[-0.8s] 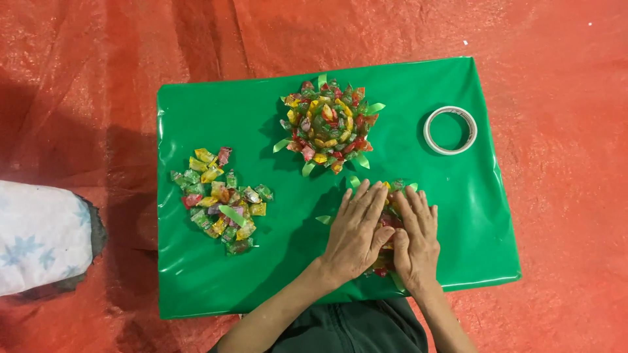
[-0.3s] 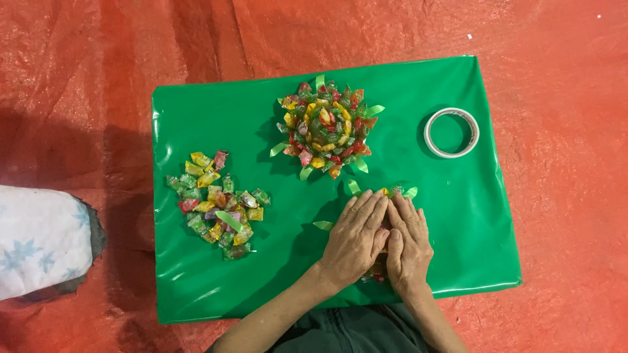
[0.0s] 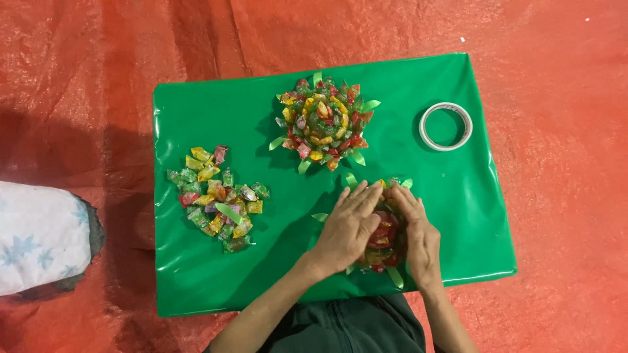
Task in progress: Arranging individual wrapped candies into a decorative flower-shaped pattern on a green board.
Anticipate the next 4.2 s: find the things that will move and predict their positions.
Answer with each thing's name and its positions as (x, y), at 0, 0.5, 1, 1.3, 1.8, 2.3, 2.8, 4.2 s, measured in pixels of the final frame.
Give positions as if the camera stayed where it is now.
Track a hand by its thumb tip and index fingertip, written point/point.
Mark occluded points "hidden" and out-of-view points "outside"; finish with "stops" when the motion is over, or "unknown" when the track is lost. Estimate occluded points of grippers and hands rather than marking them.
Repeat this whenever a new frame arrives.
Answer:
flower-shaped candy arrangement with red center: (374, 227) (375, 230) (375, 228) (366, 225) (363, 222) (362, 217) (361, 220) (372, 220)
left hand: (379, 218)/(383, 186) (339, 199)/(354, 173) (335, 205)/(331, 174) (318, 224)/(310, 191) (382, 222)/(378, 181) (379, 212)/(378, 185) (368, 205)/(373, 175) (342, 229)/(337, 197)
right hand: (420, 220)/(394, 188) (457, 230)/(435, 203) (431, 246)/(445, 219) (427, 199)/(421, 177) (392, 225)/(391, 186) (384, 210)/(378, 184) (416, 205)/(392, 183) (433, 219)/(430, 197)

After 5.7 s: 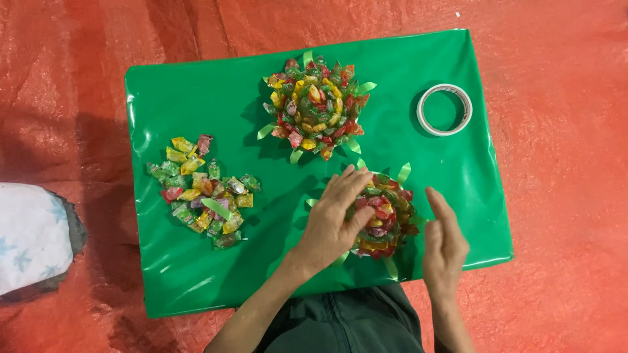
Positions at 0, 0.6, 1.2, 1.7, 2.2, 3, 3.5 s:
left hand: (371, 211)/(370, 174) (369, 237)/(371, 185) (359, 226)/(359, 175) (338, 190)/(335, 155) (324, 233)/(310, 196) (376, 239)/(367, 177) (379, 238)/(368, 179)
right hand: (431, 220)/(430, 192) (369, 235)/(391, 193) (401, 239)/(416, 198) (427, 238)/(439, 207) (415, 200)/(421, 173) (361, 224)/(377, 179) (362, 220)/(371, 182)

